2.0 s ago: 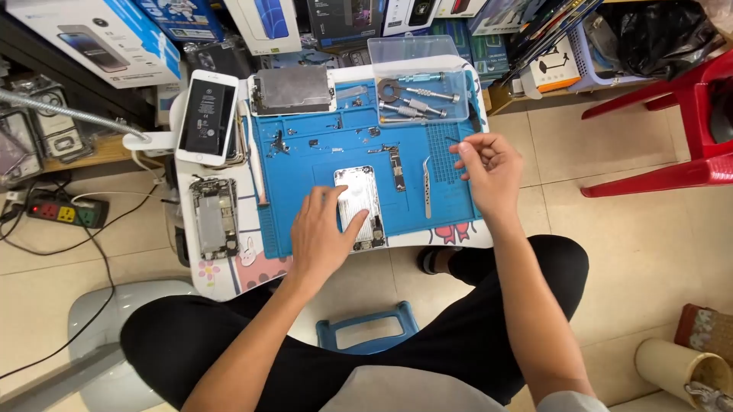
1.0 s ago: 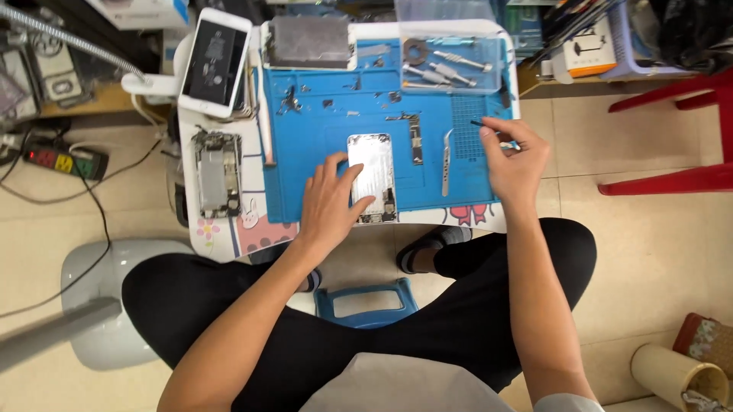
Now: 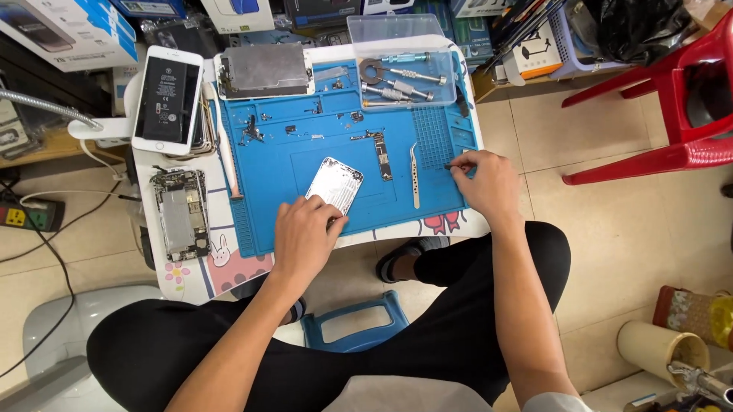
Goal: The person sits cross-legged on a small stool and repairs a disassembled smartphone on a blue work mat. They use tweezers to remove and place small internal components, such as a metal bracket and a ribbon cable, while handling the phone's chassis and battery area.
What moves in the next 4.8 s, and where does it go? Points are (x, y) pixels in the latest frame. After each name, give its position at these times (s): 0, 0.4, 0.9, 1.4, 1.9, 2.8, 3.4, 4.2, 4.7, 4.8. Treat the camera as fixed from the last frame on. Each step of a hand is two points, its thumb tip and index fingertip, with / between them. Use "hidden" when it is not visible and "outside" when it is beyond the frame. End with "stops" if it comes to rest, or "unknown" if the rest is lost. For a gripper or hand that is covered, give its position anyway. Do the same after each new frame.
small precision screwdriver: (460, 167) (473, 170) (494, 120) (483, 122) (481, 123) (477, 125) (470, 125) stops
left hand: (344, 218)/(340, 219) (335, 222)/(335, 218) (335, 232)/(338, 218) (333, 234)/(337, 218) (333, 233)/(329, 224) (336, 233)/(330, 226) (333, 232)/(332, 224) (325, 223)/(325, 222) stops
right hand: (456, 172)/(452, 166) (463, 173)/(459, 168) (490, 120)/(488, 112) (479, 123)/(476, 118) (478, 124)/(478, 118) (475, 123)/(475, 119) (498, 188)/(542, 158) (404, 186)/(418, 182) (411, 181)/(423, 180) (413, 180)/(423, 181)

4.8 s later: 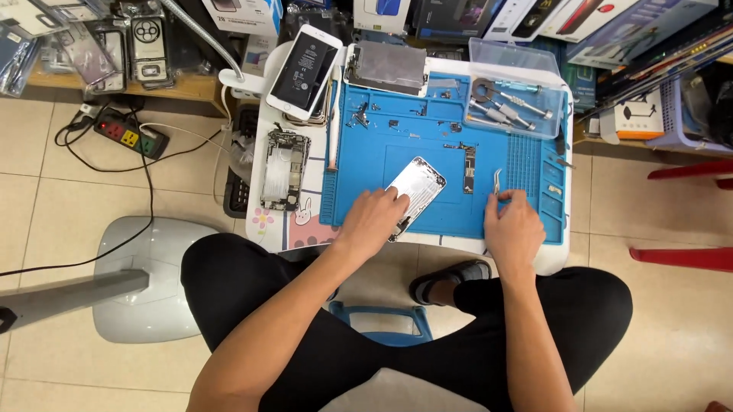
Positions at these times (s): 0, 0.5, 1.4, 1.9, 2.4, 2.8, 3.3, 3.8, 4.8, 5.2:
curved metal tweezers: (497, 196) (519, 209) (538, 202) (511, 200) (508, 196) (516, 194) (524, 194) (499, 207) hidden hidden
black ribbon cable: (360, 116) (360, 116) (360, 116) (362, 116) (363, 116) (369, 102) (406, 147) (430, 188) (433, 185) (445, 171)
left hand: (398, 210)/(397, 212) (395, 209)/(396, 211) (390, 160)/(386, 158) (361, 117)/(365, 98) (362, 112)/(362, 111) (363, 100)/(366, 96) (397, 143)/(404, 136) (429, 181)/(431, 180) (428, 175)/(435, 173) (435, 200)/(432, 187)
right hand: (493, 200)/(502, 204) (517, 216)/(514, 209) (545, 202)/(534, 197) (514, 199)/(503, 197) (511, 197)/(500, 195) (517, 196)/(506, 193) (522, 194)/(516, 190) (488, 196)/(499, 191) (435, 198)/(434, 200) (443, 189)/(448, 177)

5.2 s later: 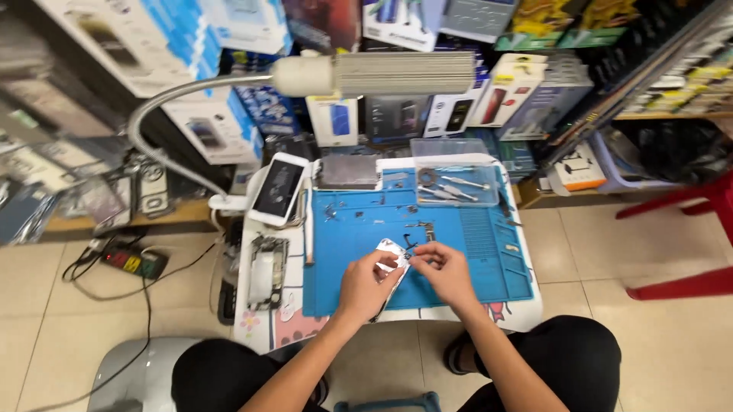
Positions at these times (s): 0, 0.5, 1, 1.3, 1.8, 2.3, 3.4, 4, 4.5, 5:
silver phone chassis: (386, 272) (386, 272) (386, 272) (386, 272) (386, 272) (386, 272) (364, 274) stops
black ribbon cable: (407, 246) (406, 249) (407, 247) (382, 227) (370, 222) (349, 243) (364, 240) (390, 260) stops
left hand: (402, 273)/(398, 261) (403, 272)/(404, 266) (399, 263)/(400, 262) (382, 245)/(380, 241) (376, 236)/(374, 233) (337, 255)/(338, 254) (361, 252)/(358, 256) (386, 276)/(383, 279) (386, 282)/(384, 284) (386, 284)/(383, 284)
right hand: (410, 261)/(412, 250) (405, 264)/(407, 257) (408, 263)/(408, 251) (432, 246)/(432, 241) (419, 251)/(418, 247) (416, 261)/(413, 257) (387, 286)/(390, 286) (409, 266)/(406, 265) (407, 272)/(403, 271) (409, 277)/(402, 274)

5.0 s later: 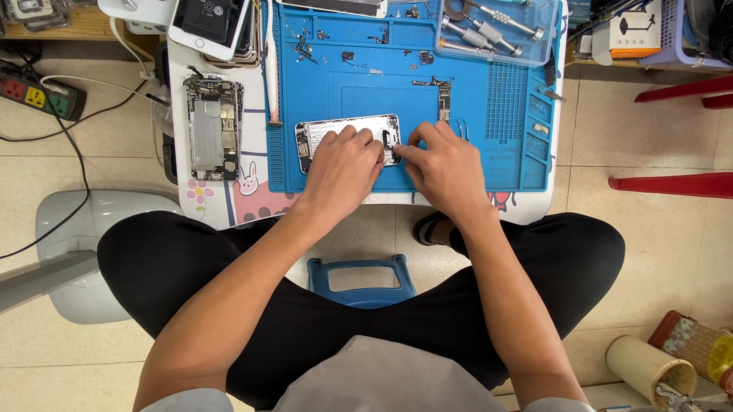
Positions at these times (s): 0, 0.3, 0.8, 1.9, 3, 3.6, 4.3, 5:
left hand: (377, 161)/(373, 161) (377, 163)/(375, 160) (377, 165)/(377, 164) (383, 172)/(389, 152) (377, 171)/(386, 152) (365, 171)/(370, 166) (371, 163)/(365, 172) (373, 157)/(366, 169)
right hand: (409, 156)/(400, 151) (408, 158)/(397, 152) (408, 157)/(400, 149) (409, 150)/(404, 147) (402, 150)/(403, 152) (405, 150)/(404, 150) (389, 159)/(388, 161) (388, 152)/(395, 155)

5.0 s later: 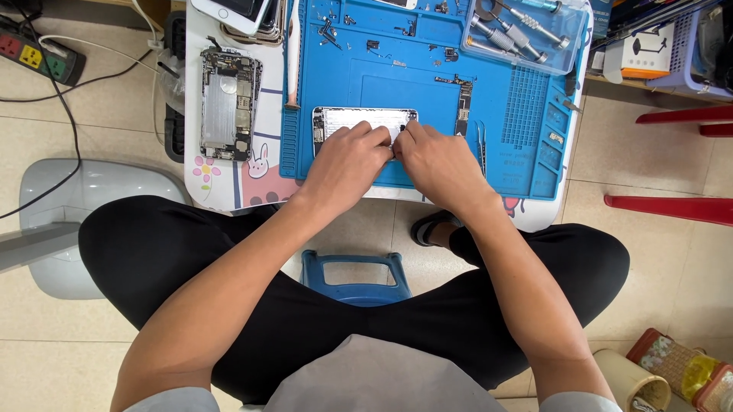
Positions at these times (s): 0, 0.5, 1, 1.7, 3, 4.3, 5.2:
curved metal tweezers: (482, 150) (482, 150) hidden hidden (488, 148) (374, 19) (501, 138)
black ribbon cable: (402, 129) (405, 129) (405, 132) hidden (338, 77) hidden (343, 67)
tiny metal bracket: hidden hidden hidden hidden hidden (339, 14) (421, 119)
left hand: (389, 151)/(380, 162) (390, 158)/(382, 162) (393, 156)/(386, 161) (392, 160)/(390, 152) (348, 87)/(346, 73) (337, 74)/(337, 62) (423, 122)/(428, 117)
right hand: (406, 147)/(412, 151) (410, 147)/(414, 150) (410, 136)/(413, 127) (426, 129)/(424, 131) (485, 169)/(492, 176) (389, 29)/(387, 28) (493, 140)/(484, 134)

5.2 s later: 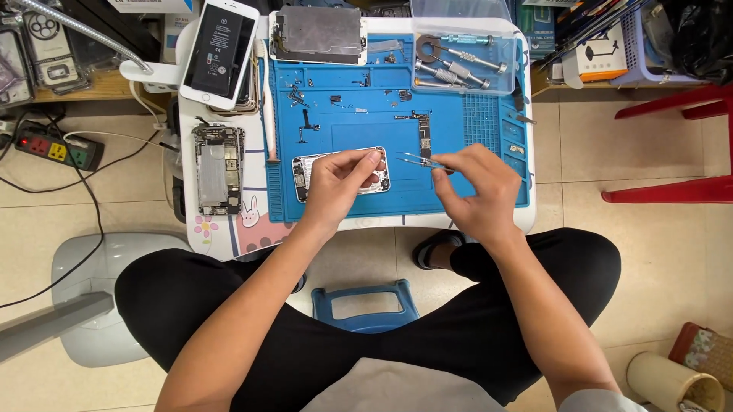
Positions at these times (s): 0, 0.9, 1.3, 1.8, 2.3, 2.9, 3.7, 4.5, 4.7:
curved metal tweezers: (433, 162) (418, 170) (416, 172) (417, 179) (414, 181) (405, 185) (390, 186) stops
tiny metal bracket: (379, 154) (388, 161) (387, 163) (389, 170) (387, 175) (376, 184) (365, 193) stops
left hand: (379, 157)/(385, 152) (388, 164)/(394, 158) (393, 171)/(393, 148) (384, 166)/(392, 165) (384, 171)/(385, 174) (355, 196)/(359, 184) (360, 200)/(364, 194) stops
right hand: (439, 163)/(430, 159) (431, 168)/(425, 168) (433, 170)/(428, 172) (432, 175)/(428, 178) (430, 178)/(426, 179) (405, 178)/(404, 184) (400, 181)/(397, 184) stops

